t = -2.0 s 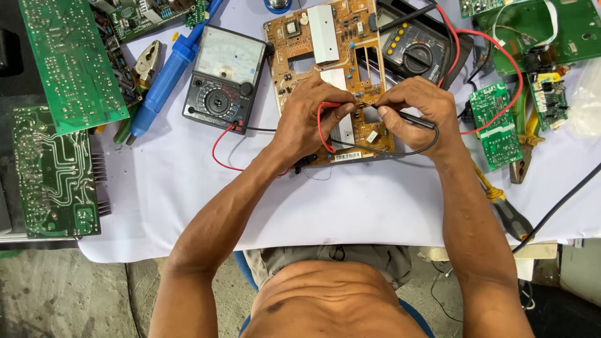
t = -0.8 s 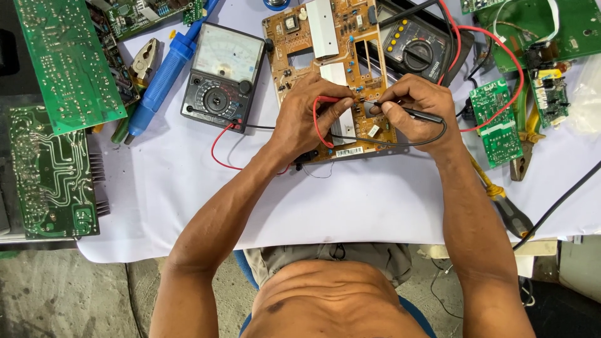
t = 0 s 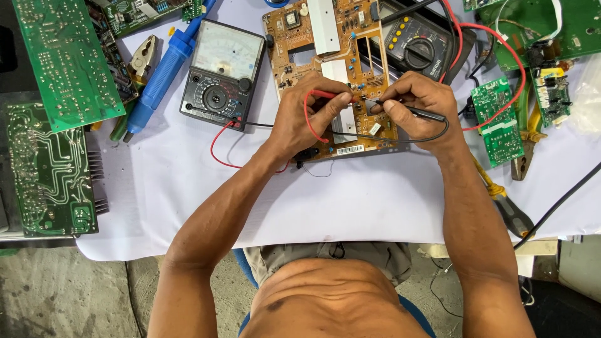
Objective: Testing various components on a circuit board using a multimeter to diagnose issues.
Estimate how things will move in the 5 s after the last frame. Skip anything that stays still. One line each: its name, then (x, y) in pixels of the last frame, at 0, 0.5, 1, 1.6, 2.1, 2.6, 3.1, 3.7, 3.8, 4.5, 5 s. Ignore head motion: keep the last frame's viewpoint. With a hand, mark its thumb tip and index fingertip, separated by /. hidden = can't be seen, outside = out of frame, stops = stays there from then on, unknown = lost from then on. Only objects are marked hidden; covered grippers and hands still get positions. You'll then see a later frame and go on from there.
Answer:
red multimeter probe: (328, 95) (338, 105) (338, 104) (336, 103) (339, 105) (332, 102) (338, 106) stops
black multimeter probe: (421, 113) (415, 116) (412, 116) (409, 118) (409, 118) (416, 112) (414, 113) stops
left hand: (350, 97)/(354, 91) (352, 107)/(358, 103) stops
right hand: (384, 100)/(382, 99) (379, 106)/(379, 105) (377, 107)/(378, 104) (374, 115)/(379, 105) (376, 115)/(381, 105) (380, 111)/(381, 105) (377, 113)/(380, 107) (379, 112)/(381, 106) (379, 111)/(381, 106) stops

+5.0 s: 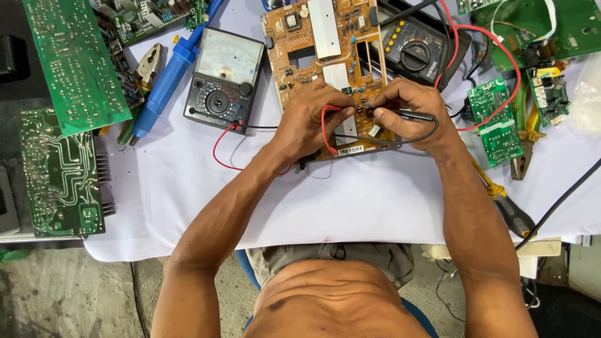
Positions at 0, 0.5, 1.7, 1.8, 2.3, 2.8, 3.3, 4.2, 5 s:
left hand: (352, 109)/(356, 106) (347, 110)/(353, 105) (353, 115)/(357, 108) (354, 114)/(359, 108) (356, 114)/(360, 110) (351, 100)/(357, 95) (353, 100)/(360, 91) stops
right hand: (375, 108)/(377, 103) (372, 116)/(374, 100) (372, 118)/(374, 109) (373, 118)/(376, 109) (376, 117)/(379, 110) (379, 109)/(382, 103) (380, 99)/(383, 95) stops

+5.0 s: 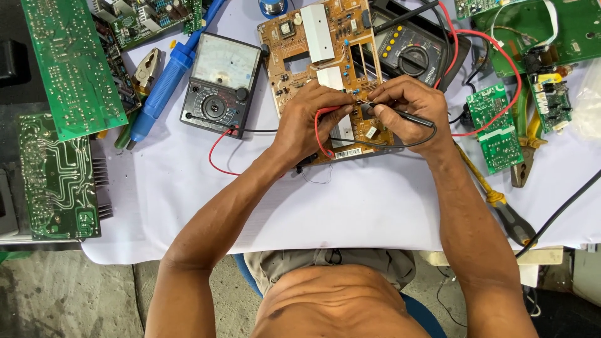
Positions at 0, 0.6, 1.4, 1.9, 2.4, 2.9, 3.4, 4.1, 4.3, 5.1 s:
red multimeter probe: (331, 110) (327, 93) (338, 95) (334, 97) (338, 95) (336, 97) (336, 96) (336, 96) (331, 104) (354, 123)
black multimeter probe: (411, 117) (408, 114) (407, 109) (411, 111) (406, 112) (407, 111) (412, 110) (420, 108) (429, 112) (428, 155)
left hand: (351, 107)/(358, 101) (350, 91)/(353, 81) (354, 92)/(362, 82) (355, 94)/(362, 86) (355, 93)/(363, 84) (355, 93)/(360, 85) (355, 93)/(361, 83) (357, 94)/(358, 82) (356, 102)/(360, 93) (371, 125)/(376, 116)
right hand: (376, 105)/(377, 103) (382, 96)/(380, 93) (382, 89)/(379, 88) (383, 92)/(382, 92) (383, 91)/(381, 91) (386, 92)/(384, 91) (385, 92)/(384, 91) (387, 93)/(388, 92) (391, 100)/(393, 98) (397, 133)/(397, 133)

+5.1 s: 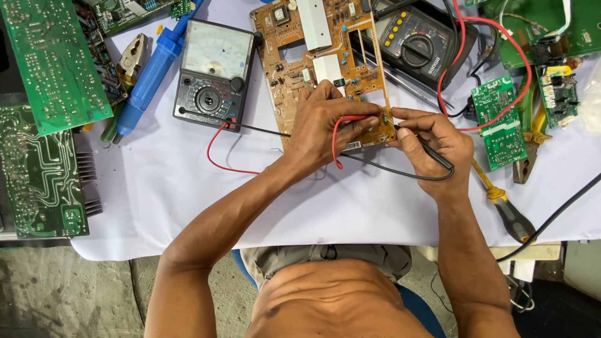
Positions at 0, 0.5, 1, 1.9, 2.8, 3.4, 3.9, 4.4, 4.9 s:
red multimeter probe: (355, 117) (354, 116) (348, 111) (349, 113) (350, 111) (338, 108) stops
black multimeter probe: (432, 152) (427, 157) (424, 158) (423, 158) (410, 157) (408, 162) (384, 165) (392, 163) (390, 163)
left hand: (373, 120)/(379, 110) (376, 117)/(380, 108) (372, 117)/(372, 110) (372, 117)/(374, 109) (371, 114)/(373, 107) (357, 116)/(359, 113) (356, 117)/(359, 116) stops
right hand: (400, 128)/(400, 128) (398, 135)/(400, 132) (393, 136)/(397, 132) (388, 137)/(393, 133) (389, 130)/(392, 127) (377, 141)/(379, 135) (364, 141)/(368, 136) stops

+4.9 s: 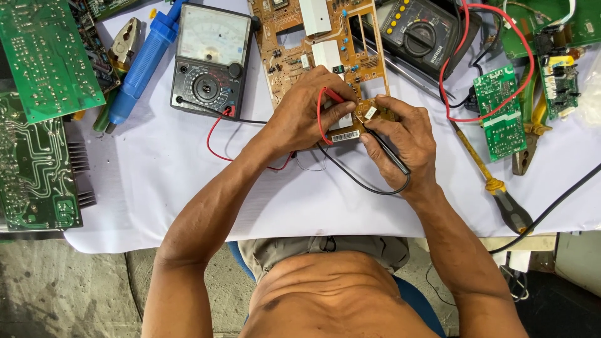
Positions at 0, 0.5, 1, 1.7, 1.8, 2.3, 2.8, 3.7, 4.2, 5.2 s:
red multimeter probe: (335, 97) (334, 95) (338, 98) (340, 96) (341, 96) (338, 94) (333, 90) (333, 88) stops
black multimeter probe: (391, 153) (384, 153) (372, 155) (395, 126) (397, 126) (387, 130) (388, 126) (393, 121) (411, 117) (390, 113)
left hand: (352, 104)/(357, 104) (352, 100)/(358, 98) (353, 102)/(360, 103) (350, 99)/(358, 96) (351, 100)/(359, 97) (352, 98)/(361, 96) (353, 92)/(355, 89) (355, 91)/(355, 87) (354, 89)/(355, 86) (354, 83)/(354, 77)
right hand: (364, 131)/(367, 123) (361, 132)/(366, 123) (351, 129)/(357, 122) (361, 109)/(365, 103) (362, 109)/(365, 104) (359, 111)/(365, 104) (363, 110)/(368, 100) (365, 105)/(367, 97) (381, 99)/(381, 92) (366, 98)/(367, 86)

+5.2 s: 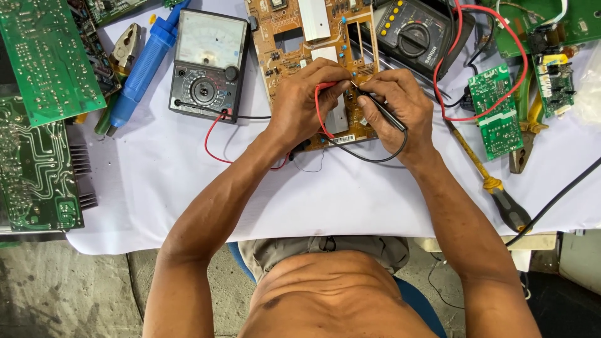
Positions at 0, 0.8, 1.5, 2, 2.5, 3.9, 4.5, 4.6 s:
orange circuit board with silver heatsinks: (324, 59) (324, 59) (324, 59) (324, 59) (324, 59) (313, 66) (346, 38) (337, 42)
red multimeter probe: (329, 84) (321, 76) (331, 76) (331, 69) (322, 69) (274, 55) (264, 60) (260, 57)
black multimeter probe: (386, 112) (394, 110) (376, 110) (368, 113) (381, 92) (395, 83) (418, 77) (401, 80)
left hand: (349, 83)/(350, 77) (344, 76)/(345, 70) (346, 73)/(347, 71) (347, 71)/(347, 72) (341, 67)/(341, 61) (289, 50)/(290, 42) (273, 49)/(278, 41) (270, 45)/(275, 40)
right hand: (362, 97)/(363, 86) (367, 91)/(371, 80) (354, 95)/(358, 82) (351, 97)/(358, 86) (352, 75)/(355, 69) (373, 67)/(372, 51) (408, 58)/(407, 41) (394, 57)/(397, 42)

